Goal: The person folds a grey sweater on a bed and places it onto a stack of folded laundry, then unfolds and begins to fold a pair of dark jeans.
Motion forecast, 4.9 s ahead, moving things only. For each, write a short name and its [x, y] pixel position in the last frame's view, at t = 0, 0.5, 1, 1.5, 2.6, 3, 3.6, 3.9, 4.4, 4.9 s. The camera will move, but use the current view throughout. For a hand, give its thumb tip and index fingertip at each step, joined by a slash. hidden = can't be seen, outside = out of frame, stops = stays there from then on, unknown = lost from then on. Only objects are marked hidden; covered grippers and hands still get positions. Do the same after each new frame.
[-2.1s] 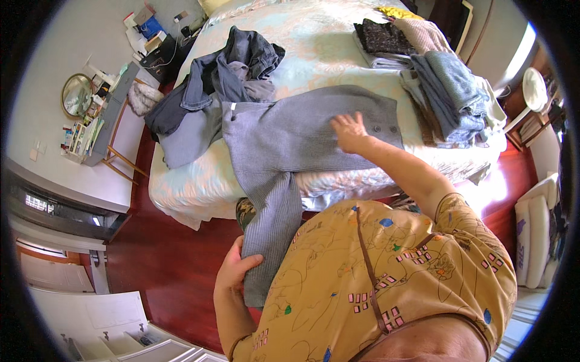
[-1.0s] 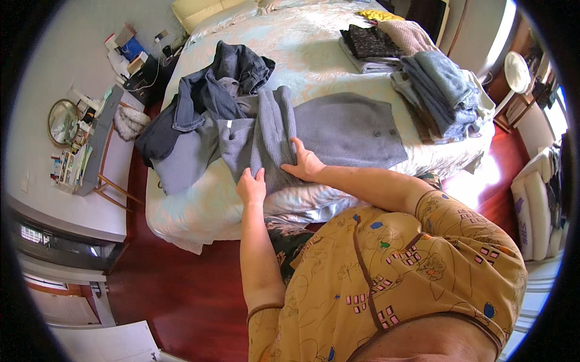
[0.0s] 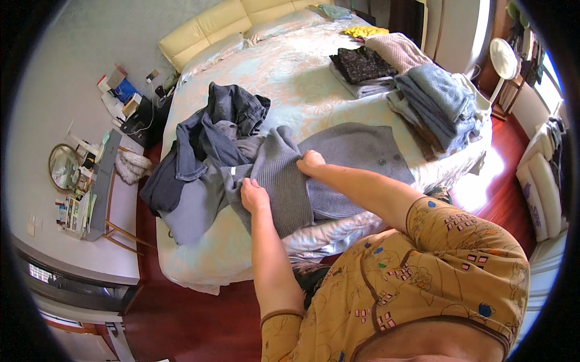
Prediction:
grey ribbed sweater: [308, 174] [309, 173] [313, 186] [309, 180] [309, 177] [305, 181] [313, 178] stops
left hand: [257, 178]/[253, 182] [268, 176]/[262, 167] [299, 276]/[281, 247] [255, 208]/[246, 202] [240, 181]/[233, 175] [285, 194]/[267, 179] [284, 195]/[267, 185] [285, 198]/[265, 187] [246, 217]/[241, 220] [249, 215]/[255, 213]
right hand: [296, 164]/[303, 163] [290, 151]/[287, 153] [319, 229]/[297, 224] [298, 172]/[281, 198] [291, 183]/[291, 173] [282, 176]/[287, 166] [284, 190]/[276, 176] [303, 214]/[293, 197] [280, 214]/[269, 199] [333, 175]/[334, 159]

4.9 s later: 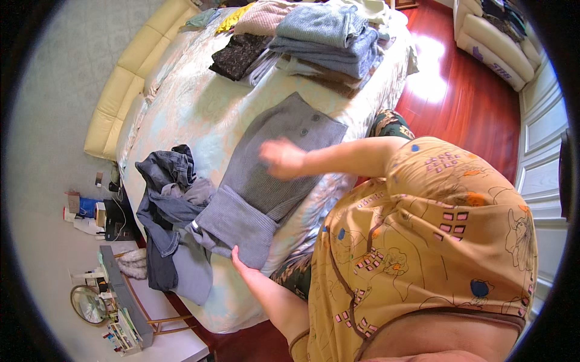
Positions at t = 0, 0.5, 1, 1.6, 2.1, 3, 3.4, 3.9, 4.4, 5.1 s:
grey ribbed sweater: [263, 181] [265, 178] [255, 193] [250, 199] [252, 197] [248, 195] [247, 199] [243, 200] [244, 198] [248, 196]
left hand: [234, 246]/[240, 239] [234, 244]/[240, 237] [234, 245]/[239, 241] [234, 247]/[240, 239] [245, 246]/[241, 248] [296, 196]/[305, 212] [280, 209]/[278, 211] [267, 214]/[234, 212] [294, 223]/[286, 197] [310, 198]/[291, 182]
right hand: [273, 171]/[265, 156] [309, 116]/[312, 120] [264, 161]/[260, 146] [290, 207]/[273, 194] [316, 184]/[308, 172] [270, 136]/[271, 138] [239, 152]/[255, 153] [243, 144]/[247, 146] [245, 137]/[254, 138] [246, 144]/[240, 122]

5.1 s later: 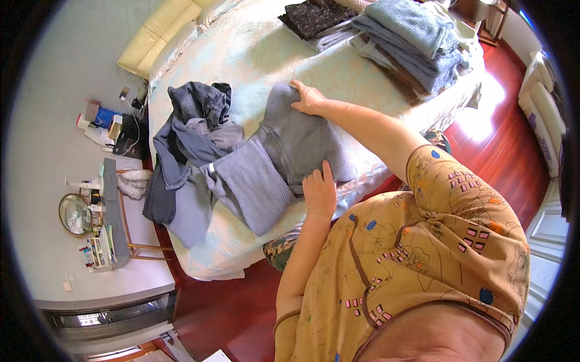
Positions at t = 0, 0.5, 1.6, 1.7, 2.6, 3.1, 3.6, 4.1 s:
grey ribbed sweater: [276, 158] [276, 163] [301, 137] [307, 133] [306, 135] [304, 134] [307, 142] [411, 8]
left hand: [336, 184]/[325, 162] [261, 201]/[246, 200] [330, 153]/[302, 131] [346, 154]/[321, 130] [348, 152]/[317, 128] [345, 150]/[314, 129] [273, 145]/[285, 147] [337, 10]/[345, 10]
right hand: [292, 106]/[293, 83] [298, 170]/[285, 152] [318, 121]/[302, 135] [318, 115]/[309, 134] [293, 124]/[284, 110] [319, 117]/[330, 101] [310, 132]/[318, 131] outside

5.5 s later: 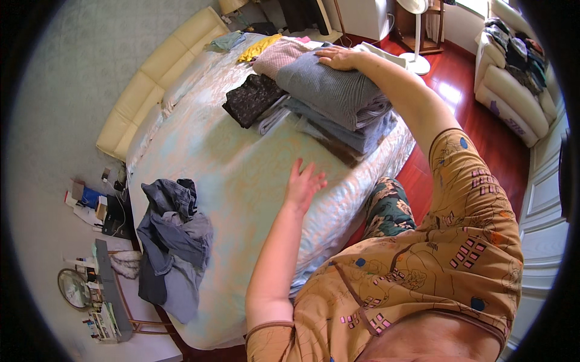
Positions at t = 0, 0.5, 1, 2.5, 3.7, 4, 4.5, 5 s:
dark jeans: [170, 222] [170, 222] [170, 222] [249, 219] [276, 264] [274, 265] [281, 270] [270, 302]
left hand: [312, 162]/[300, 157] [308, 200]/[307, 194] [237, 242]/[216, 237] [297, 295]/[292, 293] outside [268, 338]/[263, 334] [257, 252]/[258, 249] [258, 317]/[248, 297]
right hand: [319, 60]/[315, 54] [315, 82]/[308, 67] [306, 217]/[294, 204] [346, 224]/[342, 215] [361, 218]/[359, 210] [296, 209]/[282, 201] [298, 257]/[281, 255] [285, 282]/[260, 263]

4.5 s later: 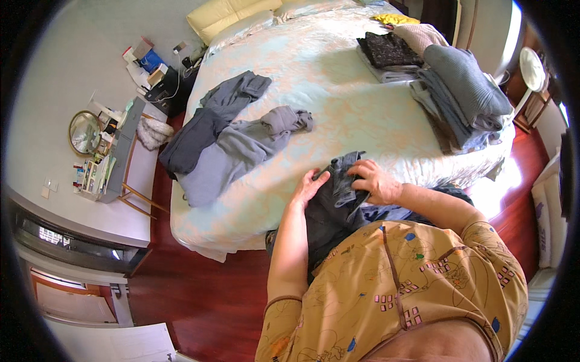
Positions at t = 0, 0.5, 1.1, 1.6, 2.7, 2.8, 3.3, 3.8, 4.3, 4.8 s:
dark jeans: [337, 204] [327, 224] [308, 213] [319, 175] [345, 174] [343, 174] [346, 174] stops
left hand: [325, 174]/[320, 174] [309, 232]/[309, 207] [221, 184]/[210, 160] [217, 133]/[223, 119] [281, 126]/[283, 129] [280, 129]/[284, 133] [276, 135]/[284, 141] [290, 120]/[294, 126] [301, 122]/[302, 126] [310, 121]/[305, 125]
right hand: [366, 198]/[355, 187] [353, 212]/[340, 179] [363, 144]/[356, 129] [383, 125]/[371, 99] [376, 108]/[369, 103] [375, 108]/[369, 102] [391, 113]/[385, 110] [376, 124]/[367, 110] [345, 135]/[343, 130] [334, 114]/[336, 111]

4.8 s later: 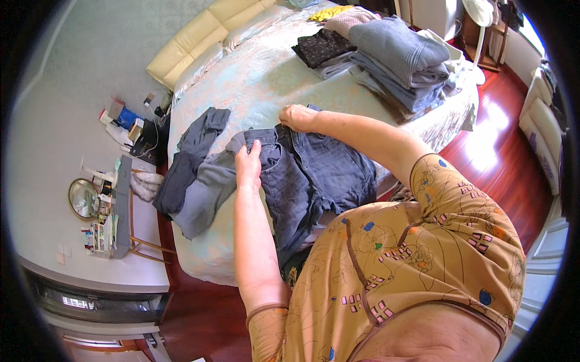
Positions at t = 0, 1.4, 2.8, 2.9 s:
dark jeans: [310, 176] [310, 175] [296, 181] [293, 182]
left hand: [257, 140]/[257, 145] [253, 150]/[256, 150] [271, 160]/[260, 152] [259, 157]/[250, 151]
right hand: [281, 126]/[283, 123] [301, 138]/[297, 131] [280, 124]/[274, 120] [279, 123]/[273, 116]

